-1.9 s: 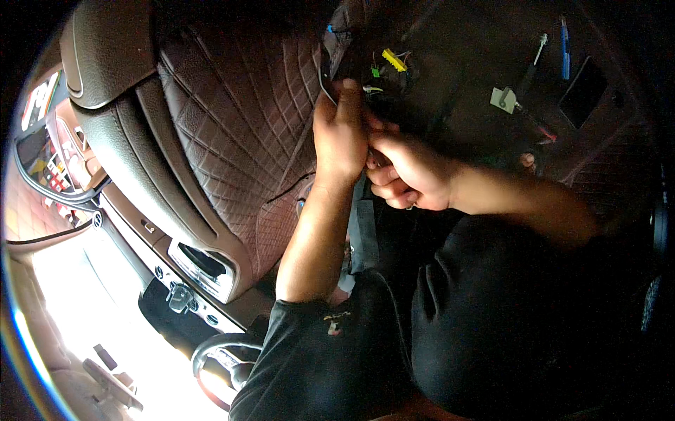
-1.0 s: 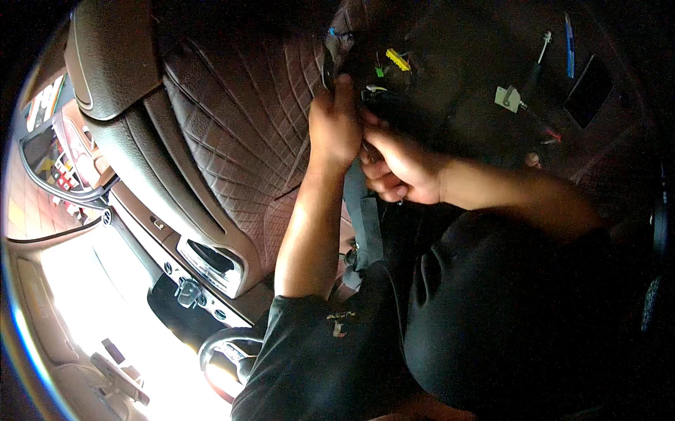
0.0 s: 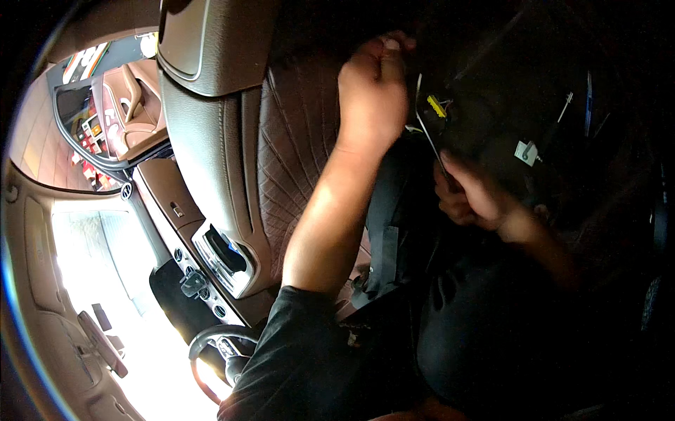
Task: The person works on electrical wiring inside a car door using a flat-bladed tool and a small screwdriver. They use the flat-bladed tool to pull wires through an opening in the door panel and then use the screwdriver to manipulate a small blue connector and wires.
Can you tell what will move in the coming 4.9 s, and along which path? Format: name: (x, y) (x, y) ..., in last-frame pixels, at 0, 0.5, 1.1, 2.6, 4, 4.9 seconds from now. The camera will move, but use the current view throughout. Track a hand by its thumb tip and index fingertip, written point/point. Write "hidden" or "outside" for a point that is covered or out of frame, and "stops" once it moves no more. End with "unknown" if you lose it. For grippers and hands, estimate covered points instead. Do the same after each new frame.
flat metal pry tool: (431, 144) (441, 133) (450, 123) (485, 114) (456, 110) (520, 131)
left hand: (395, 46)/(405, 40) (351, 140)/(338, 106) (380, 131)/(394, 122) (401, 78)/(424, 83) (397, 103)/(405, 97) (388, 87)/(395, 80)
right hand: (444, 151)/(446, 187) (463, 162)/(452, 182) (469, 157)/(474, 148) (497, 147)/(502, 142) (479, 137)/(486, 135) (513, 162)/(521, 141)

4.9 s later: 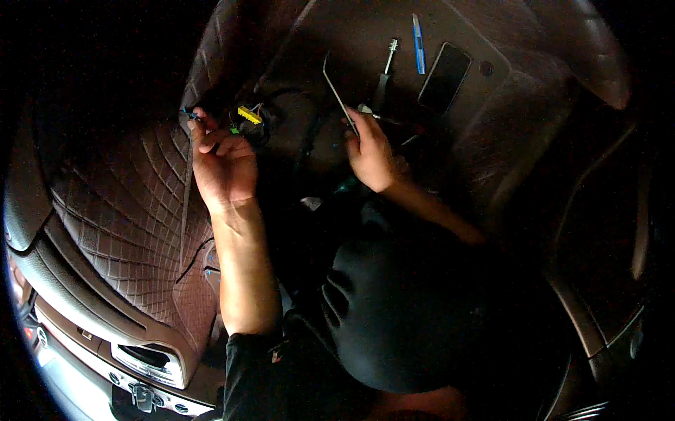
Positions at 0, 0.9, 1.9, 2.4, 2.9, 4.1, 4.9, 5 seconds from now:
flat metal pry tool: (343, 105) (319, 109) stops
blue utility knife: (419, 45) (402, 49) (254, 155) (223, 153) (218, 156) (209, 165) (210, 157) (205, 156)
left hand: (191, 126)/(194, 116) (248, 135)/(251, 124) (253, 142)/(254, 129) (262, 139)/(260, 125) (264, 135)/(261, 121) (268, 133)/(265, 119) (276, 126)/(275, 112) (275, 123)/(274, 109)
right hand: (348, 136)/(349, 112) (395, 55)/(402, 45) (268, 155)/(265, 161) (231, 153)/(226, 164) (222, 147)/(218, 162) (216, 156)/(221, 177) (218, 151)/(225, 171) (217, 151)/(224, 172)

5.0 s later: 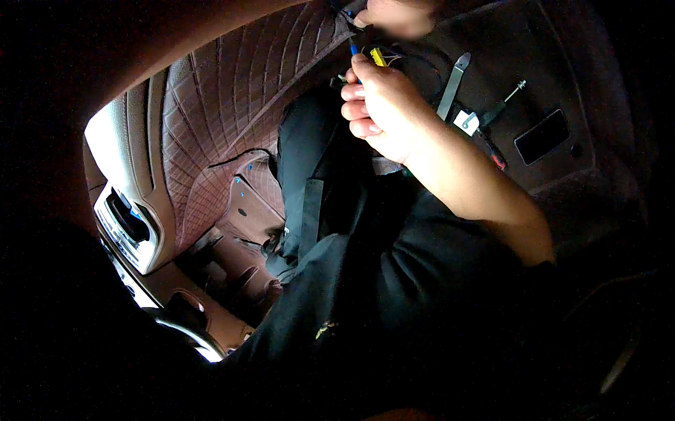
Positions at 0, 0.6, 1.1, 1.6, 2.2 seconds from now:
blue utility knife: (355, 53) (358, 57) (447, 114) (452, 23) outside
left hand: (417, 75)/(422, 64) (422, 70)/(427, 61) (478, 71)/(483, 63) (346, 33)/(360, 33) (364, 26)/(371, 28)
right hand: (359, 61)/(355, 81) (360, 62)/(356, 83) (448, 123)/(441, 128) (469, 35)/(458, 15) outside

